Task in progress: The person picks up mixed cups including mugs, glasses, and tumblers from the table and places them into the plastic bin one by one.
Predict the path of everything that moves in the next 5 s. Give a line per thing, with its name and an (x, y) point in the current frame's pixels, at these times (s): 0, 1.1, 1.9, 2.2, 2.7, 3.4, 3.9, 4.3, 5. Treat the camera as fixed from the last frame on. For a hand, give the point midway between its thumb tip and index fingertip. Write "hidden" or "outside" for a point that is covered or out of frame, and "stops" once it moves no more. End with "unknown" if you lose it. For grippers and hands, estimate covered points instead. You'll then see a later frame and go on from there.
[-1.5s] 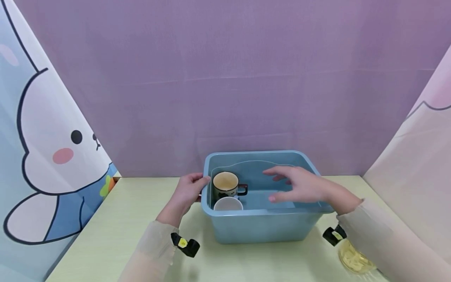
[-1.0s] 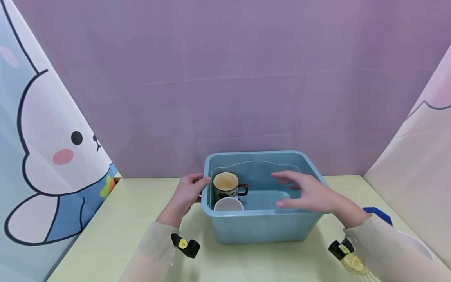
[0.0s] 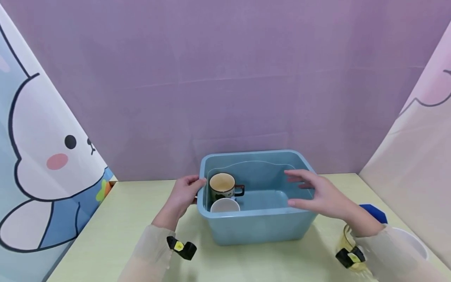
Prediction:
right hand: (286, 187) (309, 190) (324, 191) (330, 193) (341, 198) (358, 202) (368, 205) (377, 210) (390, 216)

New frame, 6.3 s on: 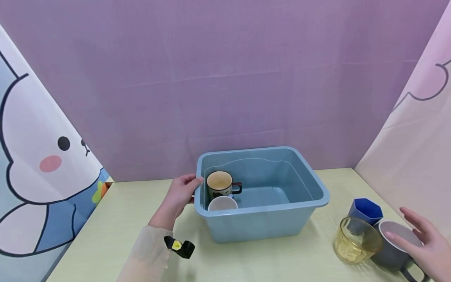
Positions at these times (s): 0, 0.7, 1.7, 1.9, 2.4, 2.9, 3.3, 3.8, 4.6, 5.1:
dark gray mug with white interior: (395, 248) (395, 248) (395, 245) (395, 245) (396, 245) (401, 246) (403, 242) (405, 239) (405, 230) (405, 226)
right hand: (396, 218) (395, 225) (399, 235) (396, 237) (393, 237) (397, 239) (401, 233) (411, 226) (412, 216) (410, 212)

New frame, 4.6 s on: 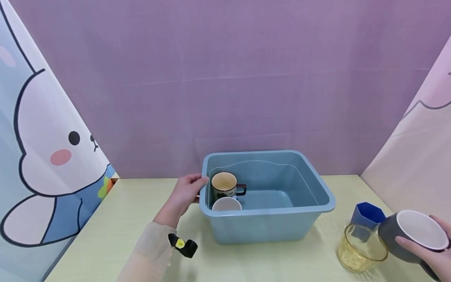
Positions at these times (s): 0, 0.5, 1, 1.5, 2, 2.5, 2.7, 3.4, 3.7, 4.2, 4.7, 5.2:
dark gray mug with white interior: (412, 237) (412, 232) (407, 226) (395, 216) (388, 210) (384, 205) (382, 203) (371, 195) (366, 192) (361, 186) (357, 181) (350, 175)
right hand: (419, 225) (417, 220) (412, 215) (397, 209) (391, 200) (387, 195) (386, 194) (373, 187) (368, 184) (364, 178) (359, 172) (350, 168)

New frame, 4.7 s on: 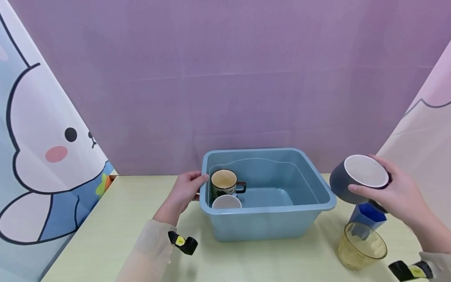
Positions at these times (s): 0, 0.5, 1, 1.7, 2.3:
dark gray mug with white interior: (359, 179) (351, 174) (337, 169) (322, 165) hidden
right hand: (360, 171) (352, 166) (338, 163) (320, 157) unknown

